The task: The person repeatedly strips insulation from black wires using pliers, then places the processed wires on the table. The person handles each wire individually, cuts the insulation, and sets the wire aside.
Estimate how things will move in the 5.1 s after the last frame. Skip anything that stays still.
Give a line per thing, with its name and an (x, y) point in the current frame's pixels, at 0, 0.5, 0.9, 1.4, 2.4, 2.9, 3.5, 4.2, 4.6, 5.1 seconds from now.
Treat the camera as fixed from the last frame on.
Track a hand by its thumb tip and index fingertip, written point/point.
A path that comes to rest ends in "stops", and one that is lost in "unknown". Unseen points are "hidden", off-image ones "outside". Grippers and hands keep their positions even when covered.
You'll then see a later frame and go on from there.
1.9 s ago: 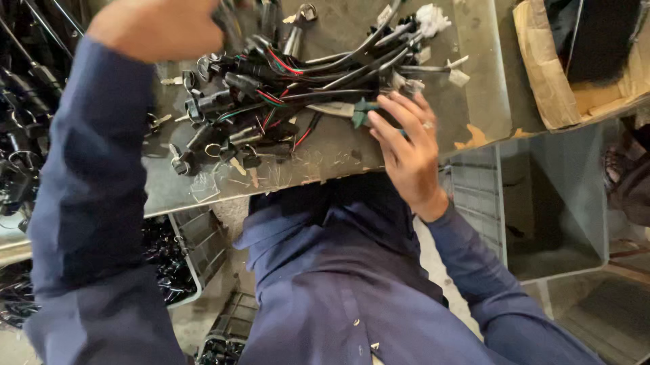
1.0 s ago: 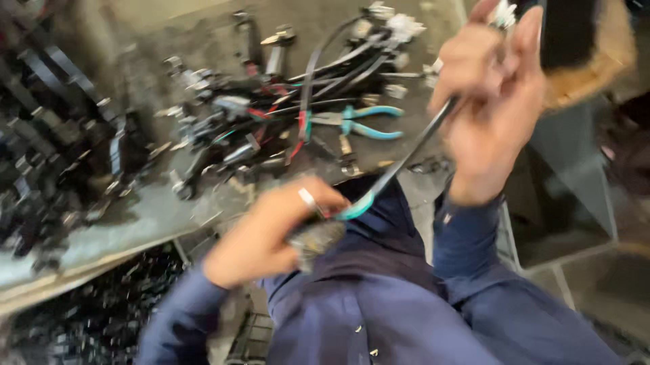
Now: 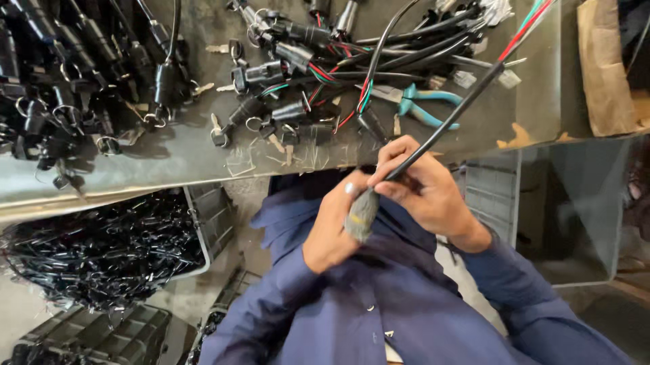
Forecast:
teal-handled needle-nose pliers: (408, 101) (408, 101) (408, 101) (408, 101) (408, 101) (457, 165) (410, 208) (402, 195) (394, 199) (390, 201)
black wire with key switch: (432, 140) (450, 165) (444, 170) (395, 131) (450, 137) (363, 109) (441, 185) (397, 142) (386, 139) (375, 139)
left hand: (372, 206)/(375, 189) (378, 199)/(378, 169) (373, 210)/(379, 181) (359, 192)/(357, 167) (397, 209)/(386, 184) (330, 166)/(328, 157) (370, 230)/(372, 177) (361, 213)/(362, 184) (360, 204)/(353, 185) (349, 207)/(342, 185)
right hand: (388, 185)/(388, 174) (389, 192)/(401, 166) (380, 193)/(391, 153) (364, 224)/(356, 190) (391, 207)/(401, 183) (440, 188)/(445, 173) (415, 212)/(398, 190) (425, 208)/(403, 182) (409, 207)/(395, 187) (407, 215)/(386, 194)

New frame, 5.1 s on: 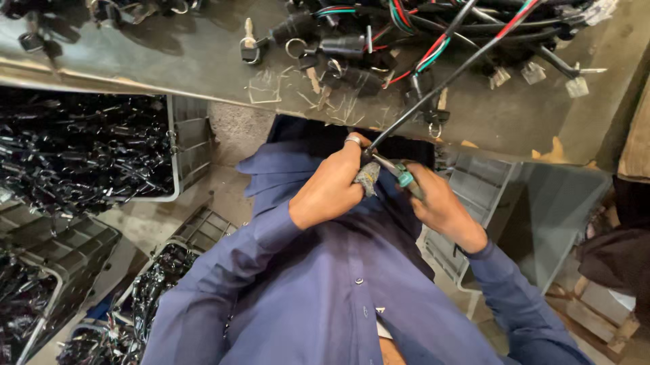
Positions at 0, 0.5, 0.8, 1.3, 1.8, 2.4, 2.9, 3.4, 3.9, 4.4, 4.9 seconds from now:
teal-handled needle-nose pliers: (404, 177) (403, 177) (398, 178) (387, 180) (385, 183) (408, 196) (398, 188) (490, 138) (467, 90) (503, 53) (503, 53)
black wire with key switch: (418, 105) (423, 107) (429, 108) (427, 112) (429, 112) (451, 138) (420, 109) hidden hidden hidden hidden
black wire with key switch: (455, 22) (455, 22) (455, 22) (455, 22) (455, 22) (455, 22) (455, 22) (455, 22) (488, 26) (495, 182) (478, 189)
left hand: (367, 171)/(366, 146) (360, 178)/(365, 146) (352, 158)/(353, 139) (349, 158)/(352, 134) (348, 157)/(351, 132) (396, 219)/(412, 191) (348, 186)/(365, 120) outside (471, 69)/(488, 31) (426, 221)/(442, 205) (440, 210)/(457, 185)
right hand: (412, 196)/(399, 169) (406, 186)/(403, 170) (396, 185)/(401, 169) (380, 199)/(384, 168) (378, 201)/(381, 174) (378, 200)/(384, 179) (384, 200)/(392, 181) (463, 146)/(487, 123) (467, 118)/(484, 90) outside outside/(610, 185)

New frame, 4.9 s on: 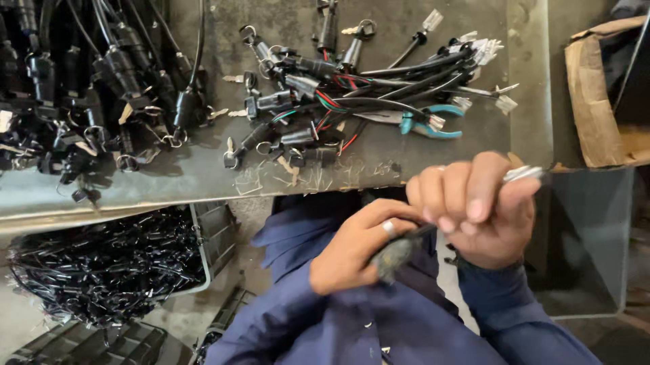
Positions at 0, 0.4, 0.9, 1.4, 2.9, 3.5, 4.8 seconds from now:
black wire with key switch: (427, 229) (417, 198) (414, 222) (426, 216) (413, 195) (378, 162) (375, 156)
left hand: (402, 255)/(406, 230) (381, 239)/(386, 225) (374, 240)/(383, 222) (397, 235)/(399, 223) (367, 233)/(364, 207) (351, 213)/(346, 191) (345, 209)/(344, 201)
right hand: (557, 180)/(502, 210) (577, 103)/(545, 100) (560, 166)/(523, 189) (539, 142)/(498, 174) (379, 218)/(385, 209) (371, 232)/(362, 210) (415, 150)/(440, 113)

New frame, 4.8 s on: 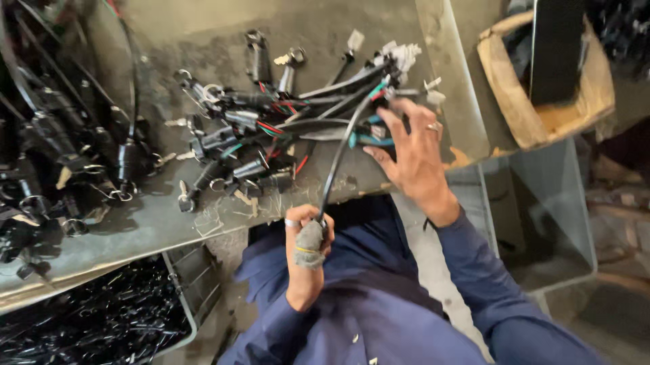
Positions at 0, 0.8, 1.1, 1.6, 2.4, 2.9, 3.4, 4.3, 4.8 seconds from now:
teal-handled needle-nose pliers: (359, 138) (358, 231) (364, 238) (360, 220) (356, 228) (351, 231) (350, 234) (361, 247) (349, 234)
black wire with key switch: (336, 162) (336, 164) (363, 211) (337, 168) (335, 171) (330, 175) (333, 176) (352, 200) (334, 175)
left hand: (316, 219)/(314, 212) (316, 218)/(316, 200) (335, 247)/(335, 225) (328, 237)/(321, 212) (321, 238)/(314, 214) (310, 242)/(304, 213) (304, 241)/(297, 215) (345, 270)/(352, 237) (316, 256)/(302, 211)
right hand: (372, 150)/(387, 111) (365, 252)/(355, 220) (373, 240)/(354, 219) (376, 232)/(360, 206) (367, 237)/(356, 217) (355, 244)/(354, 223) (354, 244)/(352, 224) (343, 256)/(336, 235) (353, 242)/(348, 227)

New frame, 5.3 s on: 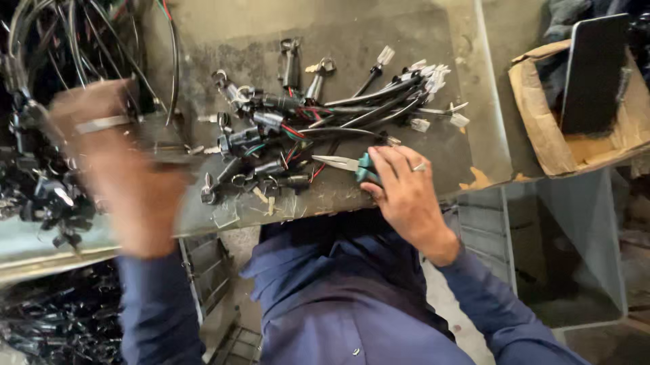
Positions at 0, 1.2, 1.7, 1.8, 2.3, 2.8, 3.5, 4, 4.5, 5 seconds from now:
teal-handled needle-nose pliers: (364, 167) (380, 144) (380, 144) (380, 144) (380, 144) (369, 147) (372, 158) (370, 191) (352, 162) (352, 162)
black wire with key switch: (325, 131) (413, 218) (412, 209) (410, 205) (409, 172) (331, 155) (126, 38) hidden hidden hidden
black wire with key switch: hidden hidden hidden hidden hidden hidden hidden (302, 123) (404, 187) (400, 240)
left hand: (185, 134)/(127, 83) (372, 251)/(379, 237) (367, 250)/(371, 231) (362, 249)/(367, 232) (351, 238)/(357, 220) (290, 209)/(282, 198) (169, 102)/(171, 55) (260, 155)/(274, 107) (347, 236)/(357, 218) (381, 260)/(386, 241)
right hand: (365, 185)/(373, 150) (560, 160)/(504, 158) (563, 136)/(520, 159) (564, 119)/(529, 136) (369, 222)/(364, 213) (401, 164)/(404, 148) (388, 171)/(402, 142) (388, 199)/(392, 169) (443, 140)/(392, 130) (484, 202)/(452, 224)

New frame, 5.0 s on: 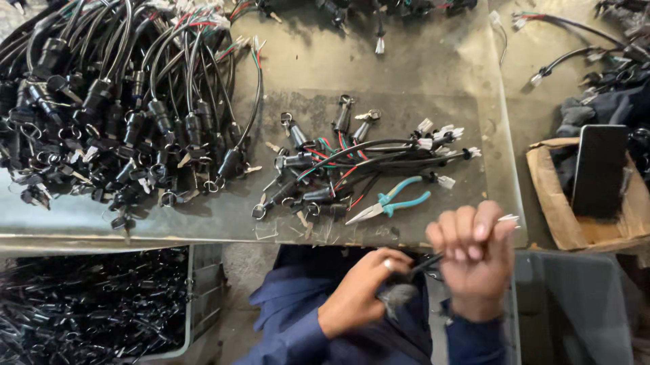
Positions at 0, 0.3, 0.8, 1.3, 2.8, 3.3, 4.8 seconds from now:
teal-handled needle-nose pliers: (386, 205) (386, 205) (386, 205) (386, 205) (386, 205) (386, 205) (391, 273)
black wire with key switch: (421, 268) (429, 264) (405, 231) (421, 258) (393, 237) (381, 240) (375, 237)
left hand: (398, 295)/(404, 276) (391, 295)/(397, 279) (376, 274)/(381, 270) (373, 281)/(372, 261) (370, 286)/(371, 268) (357, 267)/(352, 255) (348, 268)/(357, 259)
right hand: (496, 228)/(470, 248) (543, 216)/(509, 230) (393, 255)/(383, 249) (380, 276)/(382, 259) (379, 294)/(372, 283) (381, 267)/(386, 243) (399, 296)/(390, 259)

